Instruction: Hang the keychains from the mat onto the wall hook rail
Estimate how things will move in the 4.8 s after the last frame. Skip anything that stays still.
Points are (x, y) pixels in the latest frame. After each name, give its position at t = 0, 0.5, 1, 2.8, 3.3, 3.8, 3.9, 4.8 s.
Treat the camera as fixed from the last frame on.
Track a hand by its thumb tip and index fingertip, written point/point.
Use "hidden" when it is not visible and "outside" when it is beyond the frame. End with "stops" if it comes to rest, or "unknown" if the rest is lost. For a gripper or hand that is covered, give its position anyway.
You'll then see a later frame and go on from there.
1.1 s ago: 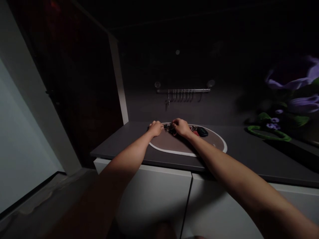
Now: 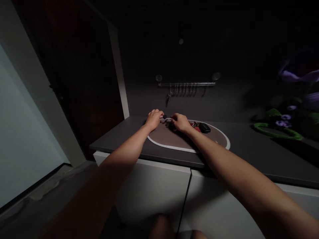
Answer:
keychain with dark round fob: (164, 118) (167, 115) (167, 115) (174, 97) (174, 97) stops
left hand: (161, 116)/(163, 116) (162, 112)/(165, 112) (161, 111)/(164, 112) (164, 118)/(166, 119) (164, 118)/(165, 119) (163, 117)/(165, 118) (163, 117)/(165, 118) (169, 123)/(170, 121)
right hand: (172, 119)/(170, 118) (169, 117)/(166, 114) (169, 115)/(169, 115) (176, 89)/(175, 91) unknown

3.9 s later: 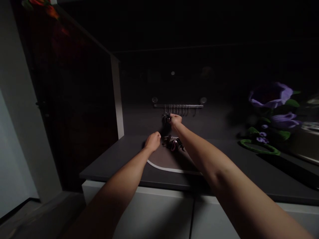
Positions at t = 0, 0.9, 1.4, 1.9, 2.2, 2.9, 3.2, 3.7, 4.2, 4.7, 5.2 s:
keychain with long brown charm: hidden (166, 141) (165, 141) (162, 134) (160, 129) (158, 128) (158, 131) (167, 140) (166, 141) (167, 139) (170, 121)
left hand: (159, 136)/(161, 137) (165, 142)/(166, 139) (163, 140)/(164, 141) (159, 130)/(160, 131) (154, 124)/(157, 126) (148, 124)/(152, 124) (148, 129)/(150, 129) (163, 133)/(165, 132) (167, 133)/(167, 133) (167, 131)/(167, 131) (164, 132)/(163, 134)
right hand: (169, 113)/(169, 114) (174, 138)/(173, 136) (174, 140)/(171, 138) (174, 139)/(171, 137) (171, 138)/(168, 136) (168, 135)/(167, 135) (172, 130)/(170, 131) (172, 130)/(170, 130) (170, 132)/(170, 133) (172, 130)/(172, 131) (174, 113)/(174, 115)

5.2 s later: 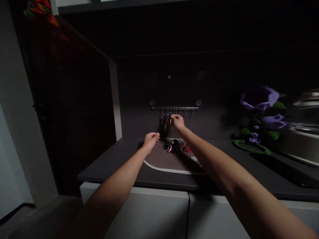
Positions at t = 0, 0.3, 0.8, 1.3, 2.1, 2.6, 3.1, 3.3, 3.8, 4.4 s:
small black and silver key set: hidden hidden hidden hidden (165, 145) (164, 146) (164, 142) (165, 141) (165, 138) (166, 141)
left hand: (161, 133)/(160, 136) (159, 134)/(160, 136) (159, 134)/(160, 136) (159, 136)/(159, 136) (166, 146)/(163, 147) (165, 145)/(163, 148) (163, 139)/(163, 141) (163, 137)/(163, 139) stops
right hand: (171, 115)/(171, 117) (169, 114)/(169, 115) (170, 117)/(169, 117) (170, 120)/(170, 119) (171, 141)/(169, 138) (171, 142)/(167, 140) (170, 141)/(166, 139) (168, 141)/(166, 141) (167, 140)/(166, 141) (169, 137)/(168, 138)

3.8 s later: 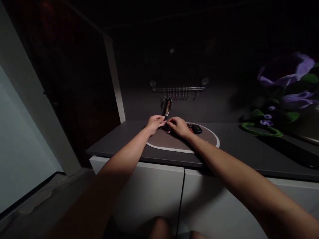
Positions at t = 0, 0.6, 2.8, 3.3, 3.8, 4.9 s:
small black and silver key set: (166, 119) (168, 123) (173, 103) hidden hidden (173, 103)
right hand: (168, 122)/(167, 123) (170, 119)/(169, 120) (174, 98)/(174, 100) unknown

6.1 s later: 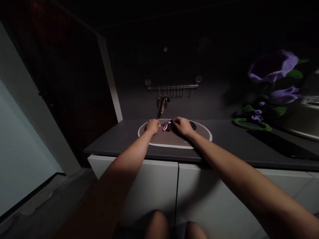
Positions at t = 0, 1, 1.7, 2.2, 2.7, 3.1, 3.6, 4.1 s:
keychain with pink loop: (165, 127) (165, 124) (167, 118) (170, 116) (171, 117) (172, 119) (170, 123) (169, 121)
left hand: (160, 126)/(161, 126) (155, 113)/(157, 115) (163, 109)/(164, 112) (162, 108)/(162, 111) (161, 112)/(162, 113) (167, 118)/(167, 119) (172, 118)/(171, 118) (167, 114)/(167, 114)
right hand: (174, 123)/(172, 122) (174, 122)/(171, 121) (170, 119)/(171, 119) (174, 115)/(174, 115) (177, 113)/(175, 113) (176, 113)/(174, 113) (172, 116)/(170, 114) (171, 115)/(170, 116)

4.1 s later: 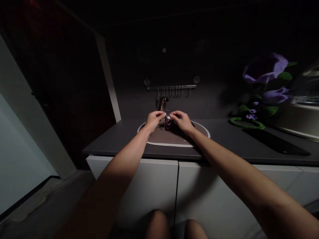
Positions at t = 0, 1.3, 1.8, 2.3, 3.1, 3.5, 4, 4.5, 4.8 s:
keychain with pink loop: (168, 120) (169, 102) (170, 103) (170, 104) stops
left hand: (167, 114)/(166, 113) (158, 110)/(159, 115) (157, 110)/(159, 115) (157, 111)/(159, 115) (159, 114)/(160, 116) (161, 118)/(162, 118) (163, 124)/(165, 122) (163, 125)/(165, 125) (162, 124)/(164, 125)
right hand: (170, 115)/(169, 116) (170, 93)/(171, 96) unknown

